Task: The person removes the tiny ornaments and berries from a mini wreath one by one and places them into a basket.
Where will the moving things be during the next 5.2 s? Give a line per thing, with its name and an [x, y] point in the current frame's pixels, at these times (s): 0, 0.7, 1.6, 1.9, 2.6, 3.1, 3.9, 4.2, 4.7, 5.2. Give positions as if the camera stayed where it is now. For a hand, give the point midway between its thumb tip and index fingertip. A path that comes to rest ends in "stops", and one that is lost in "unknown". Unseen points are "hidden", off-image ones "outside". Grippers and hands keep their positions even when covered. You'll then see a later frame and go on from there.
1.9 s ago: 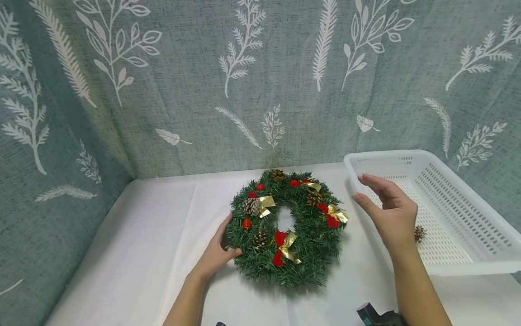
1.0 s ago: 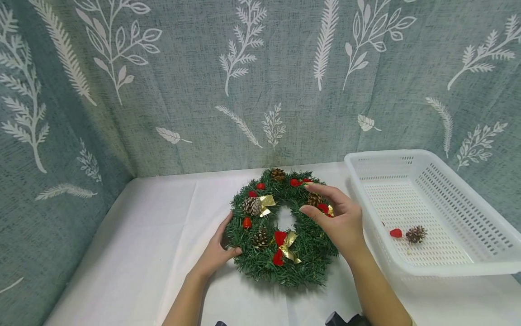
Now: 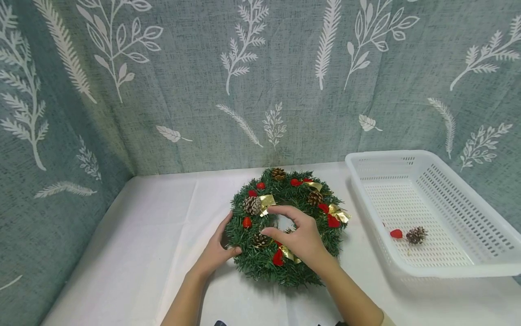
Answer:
white-tipped pine cone: [260, 240] [260, 240] [261, 238] [260, 236] [262, 229] [268, 224] [287, 210] [296, 204] [314, 194] [336, 187]
right hand: [258, 220] [245, 235] [246, 237] [246, 237] [251, 231] [257, 227] [275, 213] [285, 207] [305, 197] [325, 187]

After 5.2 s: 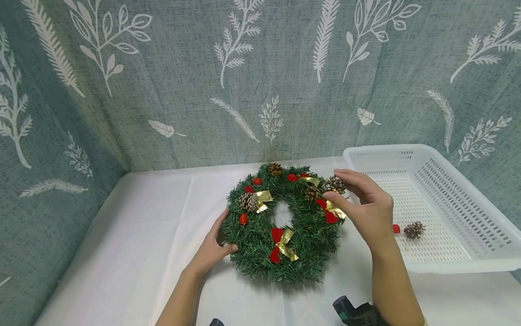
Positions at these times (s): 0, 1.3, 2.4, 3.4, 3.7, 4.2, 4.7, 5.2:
white-tipped pine cone: [335, 186] [398, 175] [402, 181] [384, 181] stops
right hand: [323, 185] [386, 172] [391, 171] [354, 169] [340, 171] [320, 177] [306, 184] [305, 189]

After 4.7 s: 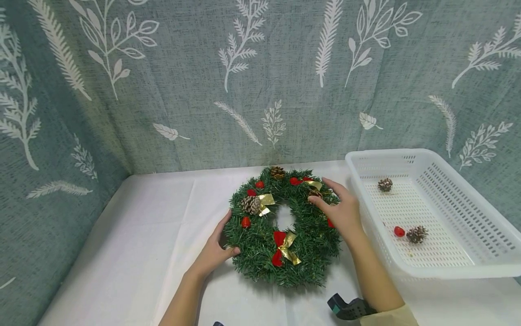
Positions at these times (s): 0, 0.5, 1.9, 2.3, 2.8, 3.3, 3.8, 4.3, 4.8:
golden brown pine cone: [314, 194] [314, 194] [317, 196] [317, 192] [320, 187] [331, 184] [353, 181] [390, 179] [412, 181]
right hand: [309, 187] [307, 192] [307, 195] [307, 190] [309, 184] [320, 181] [341, 176] [376, 175] [398, 177]

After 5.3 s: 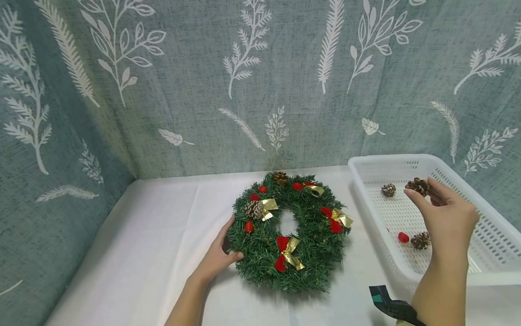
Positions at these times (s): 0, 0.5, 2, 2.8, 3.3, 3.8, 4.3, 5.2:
golden brown pine cone: [418, 187] [373, 199] stops
right hand: [411, 183] [406, 177] [317, 184] [264, 205] [244, 218] [236, 227] [239, 227] [240, 231]

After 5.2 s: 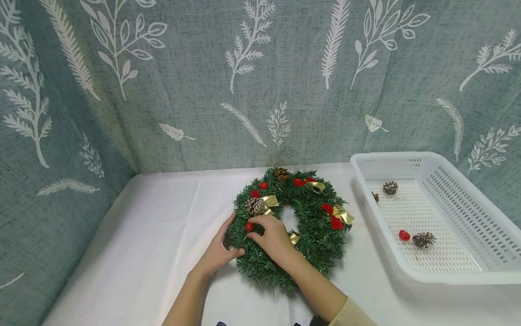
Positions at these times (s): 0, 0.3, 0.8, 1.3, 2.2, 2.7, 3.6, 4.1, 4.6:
red berry ornament: [249, 226] [250, 228] [252, 229] [252, 227] [274, 223] [302, 216] [347, 195] [373, 188] [414, 187]
right hand: [241, 227] [241, 227] [241, 229] [241, 227] [262, 223] [289, 216] [334, 194] [361, 187] [399, 185]

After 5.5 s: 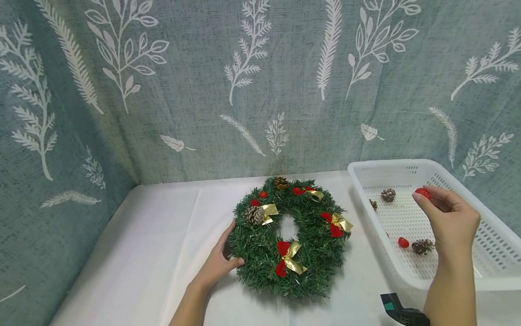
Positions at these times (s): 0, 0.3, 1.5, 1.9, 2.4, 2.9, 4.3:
red berry ornament: [422, 193] [422, 274] stops
right hand: [409, 191] [411, 189] [362, 185] [328, 187] [279, 198] [249, 205] [245, 212]

